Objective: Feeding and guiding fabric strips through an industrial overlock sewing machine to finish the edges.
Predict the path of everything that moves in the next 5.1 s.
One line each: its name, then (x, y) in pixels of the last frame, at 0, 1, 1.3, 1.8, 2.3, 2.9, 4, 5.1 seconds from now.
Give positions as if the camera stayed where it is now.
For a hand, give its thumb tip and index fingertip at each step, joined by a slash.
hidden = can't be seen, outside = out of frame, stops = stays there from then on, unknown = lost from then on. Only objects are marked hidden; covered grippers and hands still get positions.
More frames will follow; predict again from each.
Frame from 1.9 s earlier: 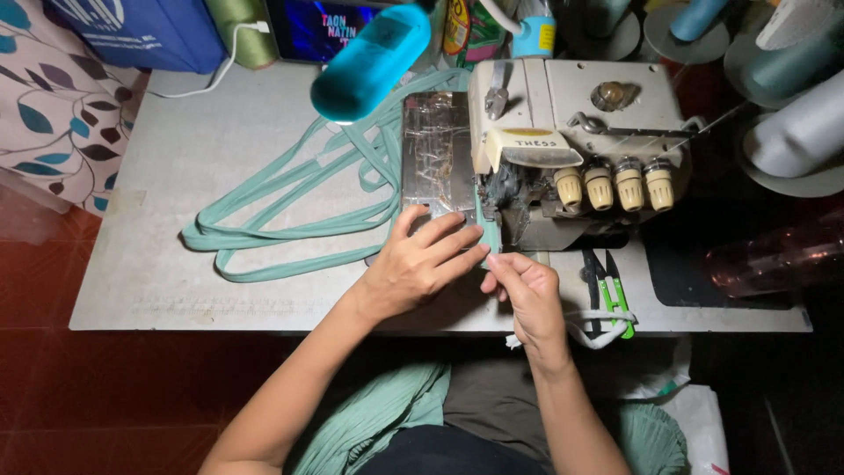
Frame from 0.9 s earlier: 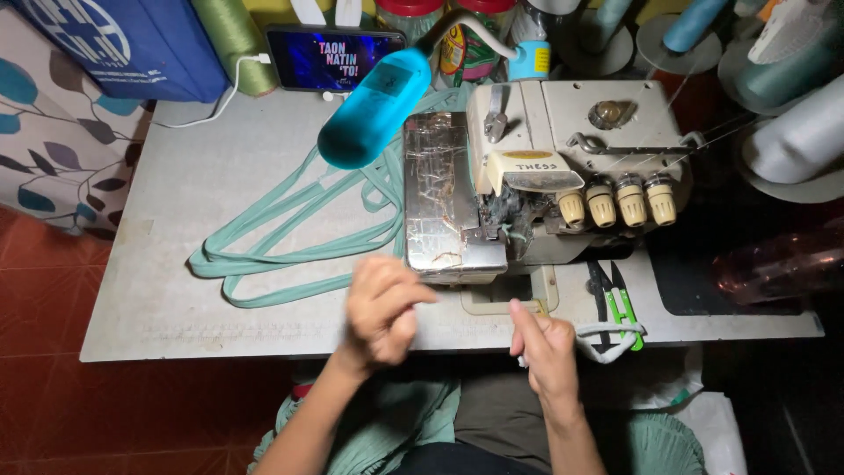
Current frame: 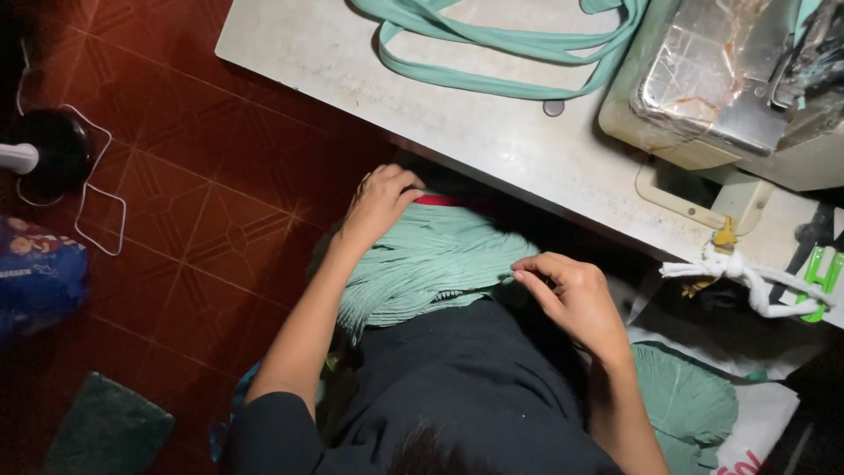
mint green fabric strip: hidden hidden hidden (430, 236) (374, 237) (402, 307) (682, 220) (746, 196)
left hand: (420, 190)/(417, 186) (396, 189)/(391, 194) (406, 192)/(402, 194) (416, 242)/(413, 234) (292, 212)/(277, 214) (336, 278)/(323, 291) (658, 132)/(632, 132) outside/(783, 83)
right hand: (516, 271)/(514, 273) (487, 246)/(488, 243) (462, 229)/(464, 225) (439, 252)/(442, 249) (465, 268)/(465, 262) (480, 324)/(471, 303) (715, 284)/(710, 287) (702, 265)/(718, 216)

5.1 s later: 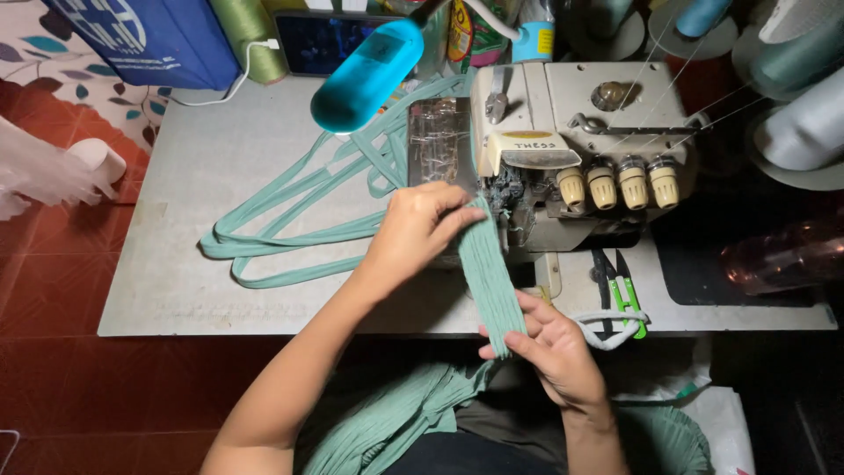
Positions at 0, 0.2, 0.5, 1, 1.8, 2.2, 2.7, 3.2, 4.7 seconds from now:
mint green fabric strip: (491, 284) (506, 285) (510, 278) (511, 291) (484, 307) (490, 328) (498, 325) (493, 284) (492, 322)
left hand: (483, 211)/(456, 222) (472, 202)/(463, 189) (434, 231)/(449, 220) (430, 249)/(435, 244) (443, 237)/(447, 234) (471, 280)/(498, 231) (493, 276)/(492, 227) (470, 281)/(483, 239) (474, 434)/(475, 402)
right hand: (504, 336)/(501, 295) (543, 344)/(545, 303) (529, 345)/(554, 325) (579, 345)/(585, 346) (509, 388)/(510, 379) (487, 394)/(482, 393) (499, 397)/(490, 397) (492, 330)/(487, 331) (479, 444)/(485, 441)

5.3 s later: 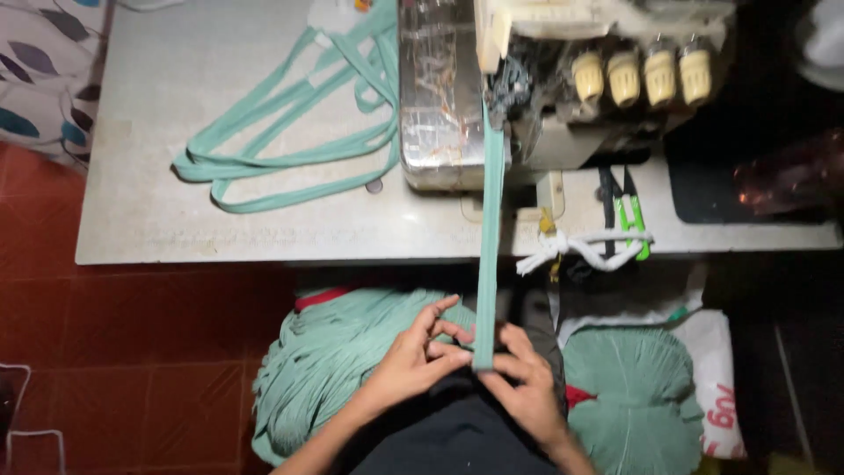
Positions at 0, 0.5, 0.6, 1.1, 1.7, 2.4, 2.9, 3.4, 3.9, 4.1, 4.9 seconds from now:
mint green fabric strip: (489, 251) (500, 257) (496, 255) (492, 223) (493, 177) (488, 208) (488, 225) (488, 235) (486, 235) (486, 238) (499, 244)
left hand: (465, 354)/(460, 302) (450, 168)/(486, 148) (455, 169)/(487, 149) (459, 181)/(490, 144) (459, 181)/(489, 141) (442, 246)/(458, 219) (470, 322)/(478, 296) (476, 343)/(479, 314) (473, 343)/(472, 312) (472, 344)/(471, 312) (457, 166)/(491, 151)
right hand: (477, 369)/(472, 364) (495, 375)/(498, 391) (488, 363)/(490, 372) (485, 296)/(478, 306) (479, 205)/(483, 216) (475, 276)/(485, 260) (477, 333)/(485, 322) (483, 347)/(483, 355) (473, 364)/(486, 336) (477, 372)/(483, 347) (488, 378)/(521, 386)

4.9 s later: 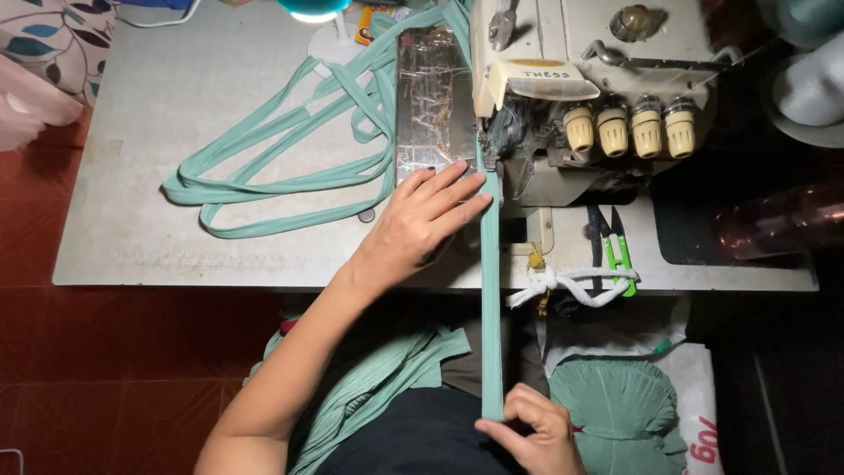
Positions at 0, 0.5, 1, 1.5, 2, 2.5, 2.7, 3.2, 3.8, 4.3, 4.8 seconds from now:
mint green fabric strip: (491, 284) (483, 246) (488, 206) (484, 182) (499, 166) (467, 89) (467, 89) (467, 89) hidden hidden hidden
mint green fabric strip: hidden hidden hidden hidden hidden hidden hidden hidden hidden (353, 376) (325, 376)
left hand: (452, 208)/(486, 197) (453, 210)/(481, 196) (456, 211)/(481, 198) (458, 209)/(477, 186) (482, 208)/(506, 170) (334, 275)/(317, 302) (297, 314)/(287, 317) (290, 312)/(284, 328) (332, 380)/(318, 378) (342, 383)/(329, 383) (320, 372)/(313, 385)
right hand: (476, 420)/(510, 429) (469, 339)/(487, 354) (480, 261)/(486, 276) (485, 199)/(479, 230) (515, 173)/(503, 221) (469, 320)/(479, 362) (447, 324)/(455, 361) (370, 386)/(396, 398) (373, 359)/(376, 360) (364, 371)/(370, 365) (333, 389)/(323, 356)

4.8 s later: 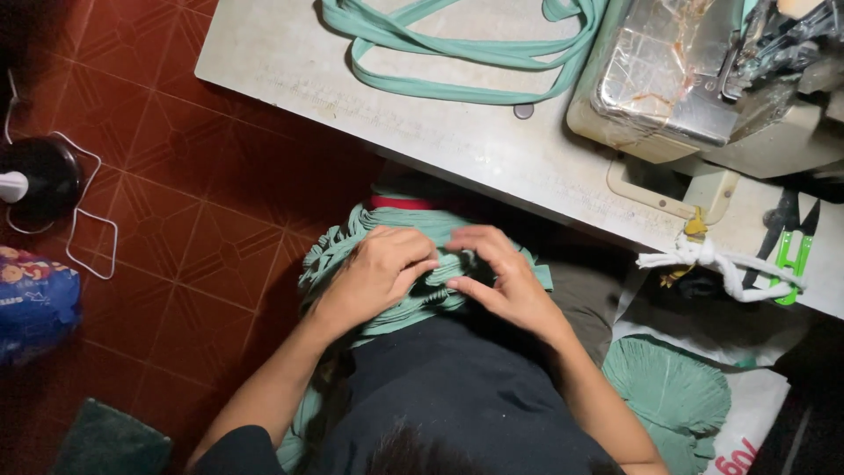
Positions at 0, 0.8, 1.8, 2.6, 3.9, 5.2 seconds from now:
mint green fabric strip: (443, 268) (411, 307) (704, 181) (709, 189) (658, 210) (694, 175)
left hand: (440, 262)/(428, 272) (268, 314)/(261, 315) (757, 54)/(751, 22) (645, 98)/(646, 95) (671, 150)/(755, 110) (662, 173)/(750, 126)
right hand: (448, 283)/(447, 247) (575, 291)/(580, 297) (681, 266)/(715, 215) (739, 276)/(749, 279) (594, 285)/(583, 281) (656, 213)/(640, 216)

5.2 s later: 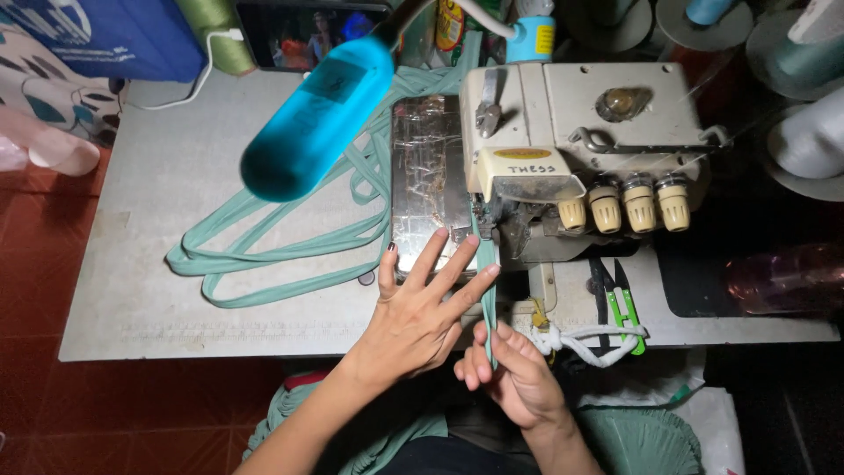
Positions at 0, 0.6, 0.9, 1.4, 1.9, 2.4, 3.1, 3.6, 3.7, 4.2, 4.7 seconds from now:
mint green fabric strip: (489, 301) (484, 316) (489, 332) (484, 336) (490, 344) (497, 363) (493, 321) (495, 292) (493, 292) (485, 336) (485, 336)
left hand: (462, 312)/(494, 266) (454, 332)/(480, 284) (449, 411)/(458, 383) (475, 470)/(490, 461) outside (457, 303)/(491, 286) (457, 296)/(491, 278) (456, 294)/(492, 265) (455, 297)/(490, 265) (446, 429)/(460, 411) (470, 473)/(481, 444)
right hand: (487, 333)/(475, 341) (481, 362)/(482, 337) (475, 435)/(483, 438) outside outside outside (478, 371)/(485, 383) (482, 315)/(494, 330) (482, 315)/(492, 327) (483, 437)/(490, 433) outside

